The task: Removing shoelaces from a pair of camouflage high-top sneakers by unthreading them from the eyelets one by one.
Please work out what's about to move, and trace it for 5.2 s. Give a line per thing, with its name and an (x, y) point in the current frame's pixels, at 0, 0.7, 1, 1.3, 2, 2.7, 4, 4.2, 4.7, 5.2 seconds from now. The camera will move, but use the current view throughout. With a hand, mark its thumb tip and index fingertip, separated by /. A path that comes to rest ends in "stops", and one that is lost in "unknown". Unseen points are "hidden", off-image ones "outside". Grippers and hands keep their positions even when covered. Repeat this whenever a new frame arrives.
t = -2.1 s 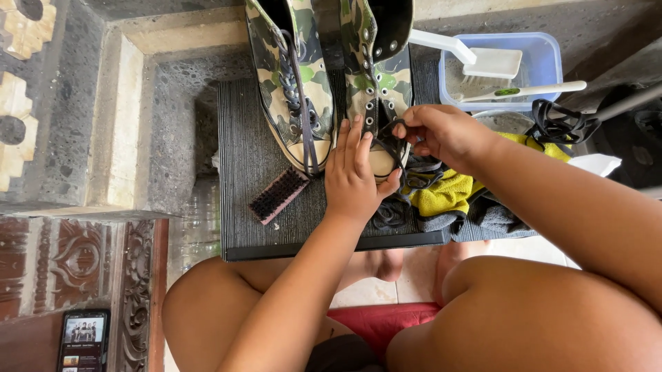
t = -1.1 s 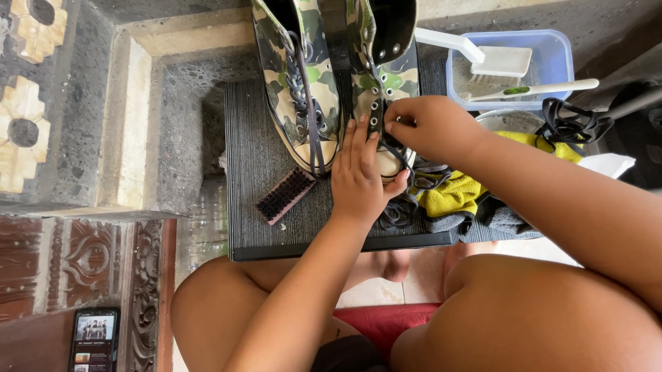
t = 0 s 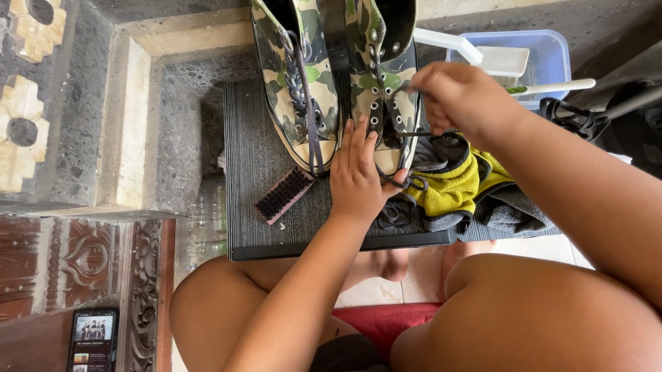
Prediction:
black shoelace: (414, 132) (435, 102) (418, 113) (400, 142) (410, 139) (404, 142) (406, 146) (403, 143) (414, 147) (408, 162)
left hand: (406, 169)/(375, 135) (407, 169)/(374, 133) (408, 169)/(375, 132) (408, 169)/(375, 134) (405, 166)/(374, 134) (403, 167)/(374, 135) (403, 169)/(386, 126) (403, 169)/(388, 129) (405, 170)/(387, 137) (409, 173)/(386, 145)
right hand: (422, 80)/(407, 95) (484, 31)/(479, 54) (398, 133)/(429, 113) (398, 143)/(409, 143) (399, 122)/(414, 85) (403, 90)/(404, 102) (414, 132)/(425, 96) (402, 153)/(418, 131) (404, 113)/(405, 139) (401, 141)/(412, 142)

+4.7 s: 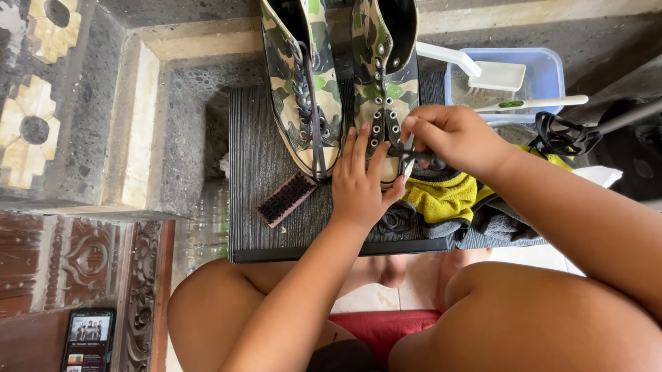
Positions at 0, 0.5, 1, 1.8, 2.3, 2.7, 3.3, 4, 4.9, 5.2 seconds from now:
black shoelace: (414, 155) (407, 169) (425, 142) (418, 143) (416, 145) (413, 149) (416, 146) (448, 112) (428, 125) (408, 159)
left hand: (404, 176)/(387, 145) (408, 180)/(386, 152) (391, 171)/(387, 151) (391, 171)/(388, 152) (391, 171)/(386, 151) (393, 172)/(387, 151) (403, 178)/(390, 157) (402, 180)/(386, 149) (404, 183)/(400, 153) (387, 183)/(395, 163)
right hand: (405, 122)/(405, 147) (401, 149)/(411, 150) (483, 67)/(472, 76) (442, 85)/(442, 89) (419, 119)/(439, 93) (433, 96)/(439, 100) (417, 112)/(430, 94) (526, 45)/(504, 57) (451, 93)/(450, 114) (414, 157)/(430, 151)

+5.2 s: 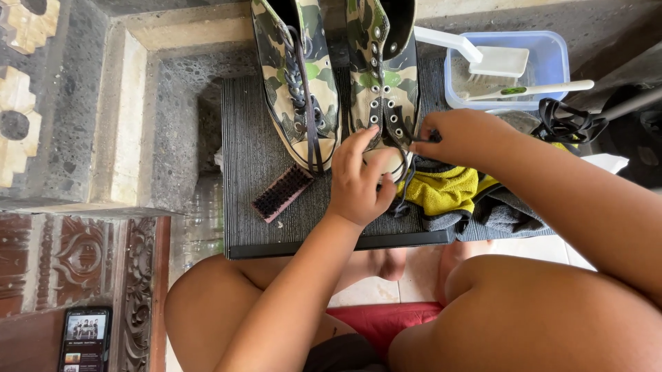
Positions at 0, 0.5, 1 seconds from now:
black shoelace: (408, 150) (403, 171) (433, 112)
left hand: (386, 175)/(394, 154) (351, 170)/(353, 145) (416, 211)/(387, 145)
right hand: (414, 147)/(431, 141) (395, 178)/(433, 180) (439, 83)/(442, 106)

